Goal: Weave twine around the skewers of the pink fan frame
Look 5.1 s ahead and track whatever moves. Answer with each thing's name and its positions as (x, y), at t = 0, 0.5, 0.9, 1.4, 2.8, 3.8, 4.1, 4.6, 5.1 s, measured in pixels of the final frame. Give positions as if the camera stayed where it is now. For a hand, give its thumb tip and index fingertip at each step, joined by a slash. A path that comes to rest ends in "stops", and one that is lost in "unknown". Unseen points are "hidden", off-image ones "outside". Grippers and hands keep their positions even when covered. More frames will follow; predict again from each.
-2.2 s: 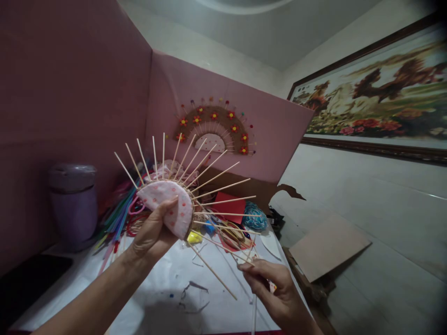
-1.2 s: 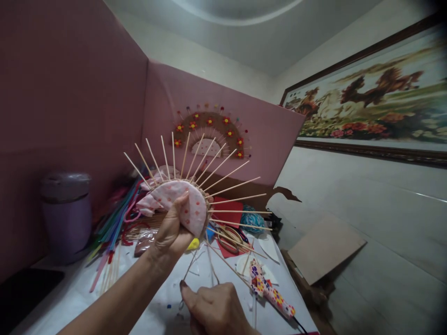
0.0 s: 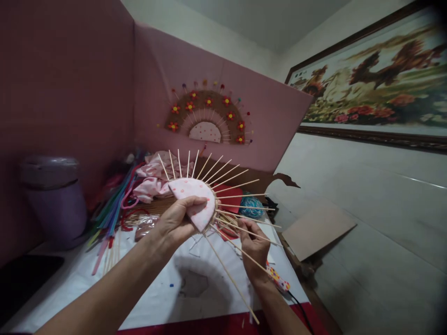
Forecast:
pink fan frame with skewers: (196, 198) (203, 201) (196, 197) (187, 194) (267, 219) (259, 220) (259, 223) (257, 228) (257, 229)
strand of twine: (228, 221) (234, 222) (233, 220) (226, 223) hidden (226, 228) (221, 227) (207, 250) (207, 250)
purple thermos lid: (50, 171) (50, 171) (50, 171) (50, 171) (50, 171) (50, 171) (50, 171) (50, 171) (117, 171)
left hand: (206, 201)/(204, 191) (214, 202)/(215, 197) (212, 203)/(208, 197) (203, 198)/(200, 191) (241, 224)/(247, 207) (220, 236)/(221, 243) (220, 235)/(217, 235) (99, 174)/(50, 139) (125, 181)/(115, 158)
right hand: (240, 223)/(236, 220) (244, 219)/(241, 221) (246, 223)/(244, 224) (236, 233)/(236, 226) (248, 215)/(240, 203) (249, 214)/(232, 214) (249, 214)/(234, 213) (242, 219)/(234, 218) (243, 219)/(233, 218)

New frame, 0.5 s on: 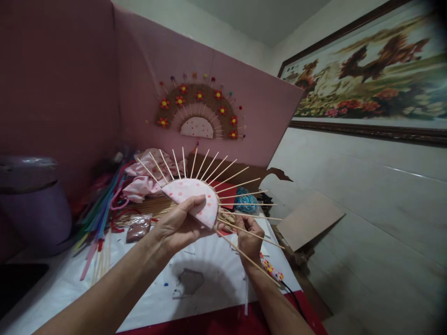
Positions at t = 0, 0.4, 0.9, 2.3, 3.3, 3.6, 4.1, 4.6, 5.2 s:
pink fan frame with skewers: (195, 198) (188, 195) (178, 192) (260, 213) (252, 214) (253, 217) (250, 222) stops
strand of twine: (228, 218) (226, 217) (220, 219) hidden (220, 224) (215, 224) (202, 250) stops
purple thermos body: (38, 220) (38, 220) (38, 220) (38, 220) (38, 220) (38, 220) (38, 220) (38, 220) (24, 204)
purple thermos lid: (25, 173) (25, 173) (25, 173) (25, 173) (25, 173) (25, 173) (25, 173) (98, 170) (126, 224)
left hand: (206, 199)/(207, 194) (204, 200)/(200, 194) (195, 195)/(192, 189) (234, 220)/(239, 203) (214, 233)/(215, 239) (215, 232)/(211, 232) (78, 174)/(14, 137) (109, 181)/(95, 156) (98, 189)/(27, 168)
right hand: (238, 214)/(235, 216) (239, 219)/(238, 220) (230, 229)/(229, 222) (241, 211)/(233, 199) (243, 209)/(226, 211) (242, 209)/(228, 209) (236, 215)/(227, 214) (236, 215)/(226, 214) (240, 214)/(230, 215)

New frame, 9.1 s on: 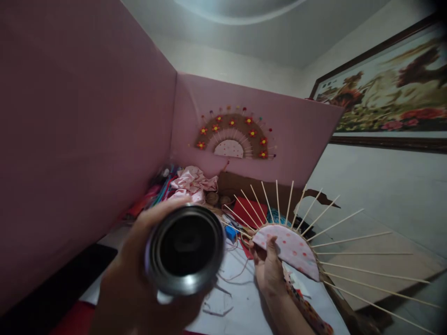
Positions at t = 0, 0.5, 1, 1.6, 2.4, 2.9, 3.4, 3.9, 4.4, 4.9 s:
pink fan frame with skewers: (288, 246) (287, 248) (288, 247) (288, 248) (288, 247) (288, 246) (287, 246) (283, 245) (279, 245) (279, 248)
purple thermos body: hidden (120, 204) (119, 208) (122, 206) (123, 213) stops
purple thermos lid: (172, 226) (172, 226) (172, 226) (172, 226) (185, 211) (126, 179) (126, 181) (122, 180) stops
right hand: (270, 235)/(259, 235) (270, 236)/(259, 234) (271, 235)/(261, 234) (270, 235)/(260, 234) (271, 235)/(260, 234) (270, 235)/(260, 234) (270, 235)/(260, 234) (267, 235)/(256, 234) (263, 237)/(250, 235) (266, 240)/(250, 241)

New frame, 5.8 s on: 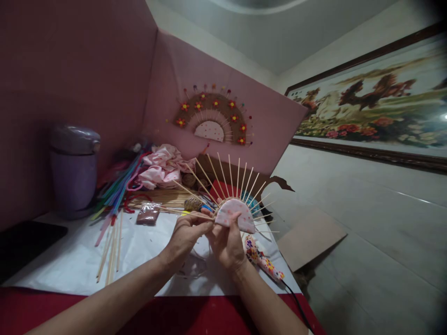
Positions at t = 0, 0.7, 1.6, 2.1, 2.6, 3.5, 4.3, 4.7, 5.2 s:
pink fan frame with skewers: (235, 214) (242, 219) (237, 226) (229, 234) (222, 226) (196, 195) (198, 191) (189, 194) (186, 194)
strand of twine: (208, 244) (204, 226) (204, 222) (207, 222) (205, 226) (202, 232) (214, 228) (209, 228) (206, 230)
left hand: (214, 222)/(216, 222) (212, 220)/(207, 224) (211, 216)/(208, 226) (209, 221)/(210, 226) (209, 234)/(213, 219) (199, 200)/(197, 191) (199, 195)/(200, 182) (205, 201)/(207, 197) (201, 199)/(201, 196)
right hand: (237, 210)/(210, 209) (236, 218)/(214, 214) (219, 220)/(210, 229) (210, 218)/(206, 214) (230, 216)/(228, 203) (221, 210)/(222, 198) (227, 213)/(227, 227) (215, 227)/(211, 240) (215, 226)/(208, 233)

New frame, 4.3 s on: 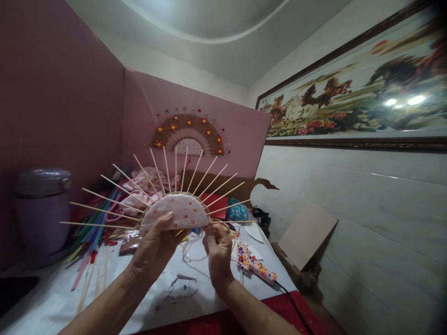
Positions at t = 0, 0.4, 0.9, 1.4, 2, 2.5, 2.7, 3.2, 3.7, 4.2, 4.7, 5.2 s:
pink fan frame with skewers: (175, 210) (165, 216) (163, 215) (164, 216) (158, 215) (158, 216) (159, 216) (163, 216) (156, 219) (147, 221) (152, 223) (168, 233)
strand of twine: (197, 244) (192, 245) (188, 248) (199, 247) (193, 244) (192, 243) (194, 245) (204, 235) (207, 224) (204, 226) (207, 226) (205, 233)
left hand: (175, 214)/(176, 201) (182, 219)/(184, 214) (179, 218)/(179, 214) (183, 220)/(178, 214) (178, 218)/(174, 213) (178, 218)/(174, 213) (177, 218)/(176, 214) (181, 220)/(182, 217) (173, 222)/(171, 220) (165, 223)/(162, 219) (169, 226)/(167, 221) (182, 238)/(190, 235)
right hand: (207, 226)/(209, 240) (196, 243)/(194, 257) (196, 242)/(190, 250) (206, 236)/(202, 240) (195, 260)/(196, 268) (191, 262)/(192, 269) (198, 245)/(197, 255) (214, 228)/(211, 229) (230, 220)/(228, 221) (231, 226)/(229, 225) (231, 222)/(228, 221) (212, 231)/(211, 233)

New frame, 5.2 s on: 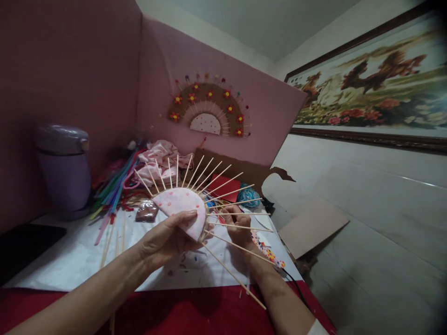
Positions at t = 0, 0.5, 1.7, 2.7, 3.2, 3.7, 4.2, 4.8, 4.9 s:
pink fan frame with skewers: (183, 208) (187, 213) (168, 197) (191, 219) (193, 221) (191, 220) (184, 212) (182, 210) (180, 209)
left hand: (197, 215)/(204, 213) (202, 220)/(210, 221) (186, 206)/(186, 201) (200, 219)/(207, 221) (204, 219)/(212, 229) (204, 217)/(211, 224) (200, 215)/(205, 216) (196, 212)/(199, 213) (195, 211)/(197, 212)
right hand: (224, 212)/(223, 213) (221, 212)/(219, 213) (248, 206)/(245, 204) (221, 217)/(216, 220) (222, 216)/(217, 219) (221, 215)/(217, 217) (224, 215)/(220, 218) (235, 206)/(231, 206) (237, 205)/(234, 206)

